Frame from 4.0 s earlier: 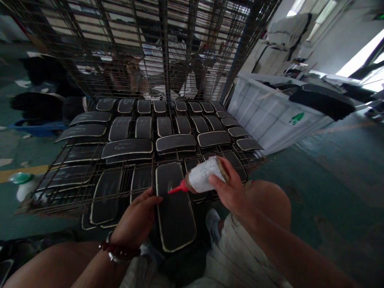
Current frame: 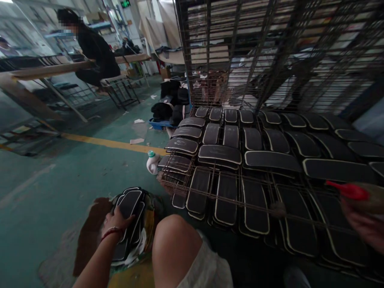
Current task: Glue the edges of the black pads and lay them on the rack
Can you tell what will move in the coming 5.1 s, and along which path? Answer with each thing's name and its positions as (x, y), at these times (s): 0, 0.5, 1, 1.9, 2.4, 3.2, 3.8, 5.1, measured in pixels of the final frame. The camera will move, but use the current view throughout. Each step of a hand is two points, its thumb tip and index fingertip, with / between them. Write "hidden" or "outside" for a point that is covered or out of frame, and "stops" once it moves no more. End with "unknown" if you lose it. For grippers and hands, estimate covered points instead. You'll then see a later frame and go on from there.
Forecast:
black pad with white edging: (126, 210) hidden hidden (297, 270) (302, 261) (310, 246) (300, 237) hidden

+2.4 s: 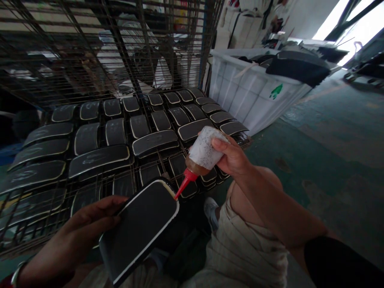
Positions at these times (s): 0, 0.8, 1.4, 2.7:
glue bottle with red nozzle: (204, 154) (200, 146) (193, 158) (194, 152)
black pad with white edging: (147, 226) (147, 212) (142, 209) hidden
right hand: (210, 139)/(202, 136) (208, 130)/(207, 137) (198, 146)/(197, 142) (203, 143)/(200, 135)

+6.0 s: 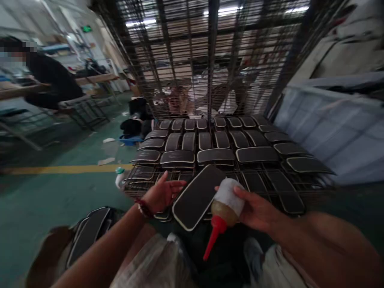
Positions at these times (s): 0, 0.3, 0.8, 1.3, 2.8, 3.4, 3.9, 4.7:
glue bottle with red nozzle: (226, 206) (223, 207) (263, 170) (264, 170) (256, 179) (259, 186) (244, 184) (258, 171)
black pad with white edging: (198, 197) (197, 199) (196, 197) (198, 200) (203, 194) (198, 184) (201, 179) (218, 198)
left hand: (172, 174)/(184, 180) (198, 189)/(199, 180) (189, 197)/(193, 185) (191, 198)/(196, 186) (205, 186)/(204, 178) (195, 176)/(199, 168) (194, 175)/(196, 166) (209, 193)/(212, 182)
right hand: (232, 187)/(223, 185) (231, 192)/(220, 194) (280, 160)/(265, 159) (274, 162)/(266, 159) (265, 176)/(262, 163) (269, 192)/(261, 166) (259, 171)/(250, 173) (263, 173)/(265, 158)

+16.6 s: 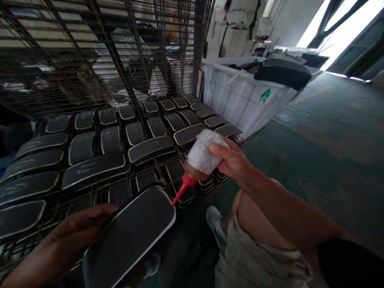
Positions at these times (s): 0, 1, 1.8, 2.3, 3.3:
glue bottle with red nozzle: (203, 157) (202, 151) (192, 177) (193, 176) (194, 173)
black pad with white edging: (130, 236) (141, 220) (138, 210) (130, 196) (129, 187)
left hand: (114, 224)/(116, 210) (128, 222)/(126, 203) (130, 206)/(130, 192) (113, 198)/(110, 185) (119, 204)/(109, 186)
right hand: (208, 146)/(200, 140) (207, 139)/(206, 138) (198, 170)/(193, 153) (200, 171)/(194, 150) (202, 171)/(198, 148)

